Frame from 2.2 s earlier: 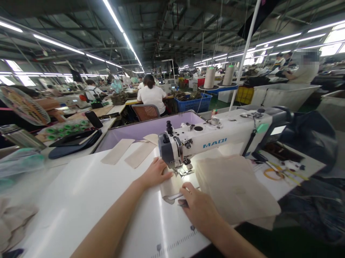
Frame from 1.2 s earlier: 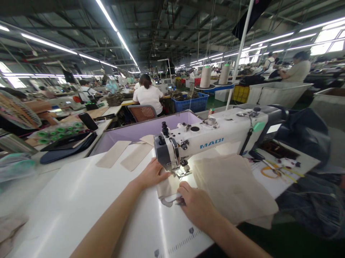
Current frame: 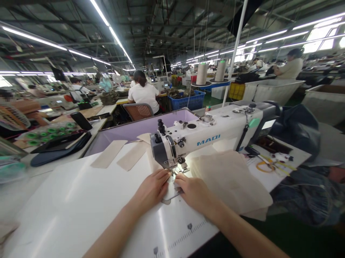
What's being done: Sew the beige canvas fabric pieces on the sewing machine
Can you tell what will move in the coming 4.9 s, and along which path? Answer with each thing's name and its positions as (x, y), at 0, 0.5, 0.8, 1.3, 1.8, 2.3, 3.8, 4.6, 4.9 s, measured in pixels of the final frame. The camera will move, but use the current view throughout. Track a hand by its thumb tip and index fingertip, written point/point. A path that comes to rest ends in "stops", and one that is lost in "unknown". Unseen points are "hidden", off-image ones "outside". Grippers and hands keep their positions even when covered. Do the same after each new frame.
beige canvas piece: (156, 165) (156, 164) (154, 164) (142, 195) (143, 207) (142, 208) (143, 200) (144, 189) (144, 181)
small dark thread snips: (178, 189) (180, 195) (180, 196) (181, 193) (182, 198) (183, 197) (182, 198) (181, 192) (178, 186)
left hand: (167, 183)/(174, 178) (167, 183)/(174, 175) (167, 182)/(172, 174) (164, 188)/(175, 187) (173, 188)/(177, 187) (174, 191)/(177, 182) (173, 192)/(178, 182) (173, 194)/(179, 186) (170, 183)/(175, 180)
right hand: (180, 189)/(176, 188) (182, 195)/(177, 192) (182, 194)/(177, 191) (183, 194)/(177, 190) (179, 198)/(175, 193) (178, 199)/(175, 190) (178, 200)/(176, 192) (181, 192)/(178, 188) (179, 187)/(177, 184)

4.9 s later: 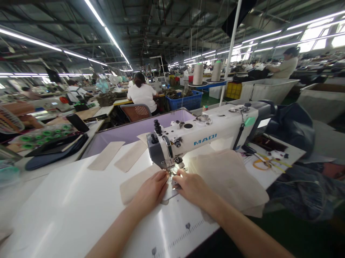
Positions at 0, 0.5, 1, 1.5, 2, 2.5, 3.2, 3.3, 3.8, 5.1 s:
beige canvas piece: (142, 182) (142, 181) (141, 182) (151, 218) (162, 200) (161, 200) (142, 204) (142, 201) (142, 199) (144, 188)
small dark thread snips: (176, 186) (178, 190) (178, 191) (188, 196) (189, 185) (185, 187) (180, 196) (179, 195) stops
left hand: (168, 183)/(174, 181) (168, 182)/(172, 176) (167, 181)/(172, 175) (151, 185)/(155, 187) (140, 199)/(139, 204) (139, 198)/(137, 205) (171, 189)/(175, 182) (171, 188)/(175, 180) (170, 187)/(176, 177) (171, 195)/(176, 189)
right hand: (177, 188)/(175, 184) (179, 190)/(177, 188) (179, 190)/(177, 188) (188, 194)/(183, 190) (182, 187)/(179, 176) (182, 197)/(177, 176) (182, 196)/(177, 198) (180, 194)/(176, 196) (179, 194)/(175, 194) (180, 191)/(174, 192)

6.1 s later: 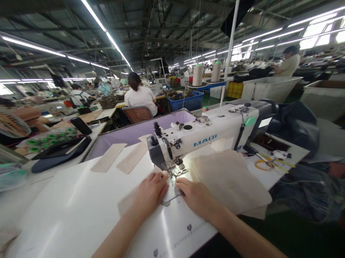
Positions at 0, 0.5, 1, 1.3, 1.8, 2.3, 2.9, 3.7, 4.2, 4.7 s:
beige canvas piece: (137, 195) (179, 223) (176, 214) (172, 204) (172, 200) (139, 161) (144, 164) stops
beige canvas piece: (228, 179) (228, 179) (228, 179) (228, 179) (228, 179) (228, 179) (228, 179) (227, 182) (207, 197) (161, 222)
small dark thread snips: (180, 193) (183, 201) (180, 194) (177, 188) (180, 190) (218, 202) (224, 214) (238, 203) (243, 217) (202, 220)
left hand: (168, 185)/(170, 182) (172, 200)/(179, 191) (173, 196)/(176, 190) (170, 188)/(173, 184) (171, 197)/(174, 185) (152, 178)/(152, 169) (204, 205)/(211, 205) (215, 216)/(209, 217) (194, 236)/(212, 220) (134, 243)/(140, 242)
right hand: (181, 192)/(174, 189) (186, 200)/(179, 199) (182, 194)/(177, 194) (178, 188)/(174, 189) (182, 190)/(178, 191) (217, 215)/(216, 202) (228, 218)/(224, 214) (223, 201)/(224, 209) (242, 214)/(220, 204) (198, 227)/(195, 231)

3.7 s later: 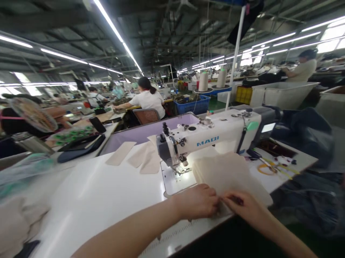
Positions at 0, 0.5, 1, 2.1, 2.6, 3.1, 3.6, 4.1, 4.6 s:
beige canvas piece: (226, 181) (206, 191) (164, 209) (160, 204) (160, 204) (161, 203) (164, 207) (164, 207) (163, 190)
small dark thread snips: (236, 200) (239, 212) (201, 212) (190, 195) (189, 195) (189, 195) (190, 197) (188, 200) (185, 199)
left hand: (214, 210)/(207, 211) (192, 221)/(208, 208) (141, 224)/(146, 225) unknown
right hand: (222, 197)/(222, 205) (239, 210)/(219, 200) (197, 218)/(194, 221) (183, 195)/(181, 198) (183, 195)/(181, 198) (183, 193)/(184, 201) (184, 194)/(183, 201) (186, 198)/(184, 200) (183, 198)/(182, 196)

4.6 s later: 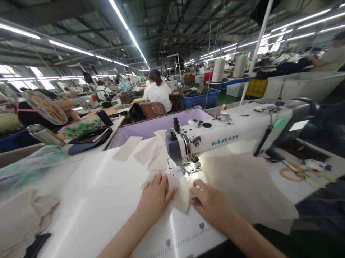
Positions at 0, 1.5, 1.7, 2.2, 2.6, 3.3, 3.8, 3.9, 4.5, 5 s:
beige canvas piece: (171, 189) (174, 174) (173, 174) (173, 172) (172, 170) (169, 161) (169, 162) (169, 161) (156, 184) (161, 193)
small dark thread snips: (195, 201) (189, 196) (189, 196) (196, 191) (193, 194) (189, 183) (192, 189) (192, 188) (194, 191) (195, 199)
left hand: (173, 188)/(169, 178) (180, 168)/(179, 166) (178, 169)/(178, 166) (174, 194)/(183, 186) (181, 195)/(192, 186) (175, 184)/(187, 177) (174, 182)/(185, 174) (173, 181)/(185, 173) (182, 186)/(182, 188) (185, 201)/(194, 193)
right hand: (194, 201)/(192, 198) (189, 196)/(189, 192) (189, 196)/(190, 192) (195, 192)/(191, 187) (194, 193)/(189, 189) (192, 184)/(188, 181) (193, 188)/(190, 186) (193, 188)/(190, 186) (194, 192)/(188, 187) (196, 198)/(192, 197)

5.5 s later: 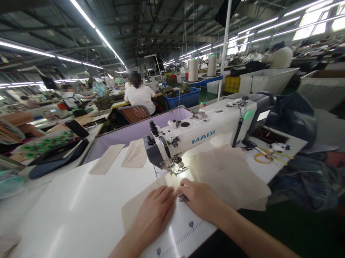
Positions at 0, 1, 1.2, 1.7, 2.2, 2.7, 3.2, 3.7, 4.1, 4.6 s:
beige canvas piece: (148, 201) (142, 183) (142, 184) (141, 183) (155, 172) (167, 207) (167, 207) (149, 213) (146, 203) (145, 201)
small dark thread snips: (183, 198) (179, 190) (180, 191) (180, 191) (185, 187) (190, 190) (187, 195) (189, 210) (182, 192) (181, 192)
left hand: (174, 203)/(182, 192) (168, 184)/(171, 175) (168, 183)/(171, 176) (168, 183)/(172, 175) (157, 179)/(166, 177) (142, 199)/(141, 205) (141, 200)/(140, 204) (169, 203)/(178, 193) (173, 189)/(178, 181) (172, 188)/(177, 178)
right hand: (184, 196)/(181, 195) (181, 190)/(179, 188) (180, 191)/(178, 188) (181, 191)/(179, 189) (186, 186)/(179, 180) (180, 194)/(180, 183) (183, 207)/(178, 181) (188, 208)/(184, 210) (182, 192)/(176, 194) (181, 191)/(175, 192)

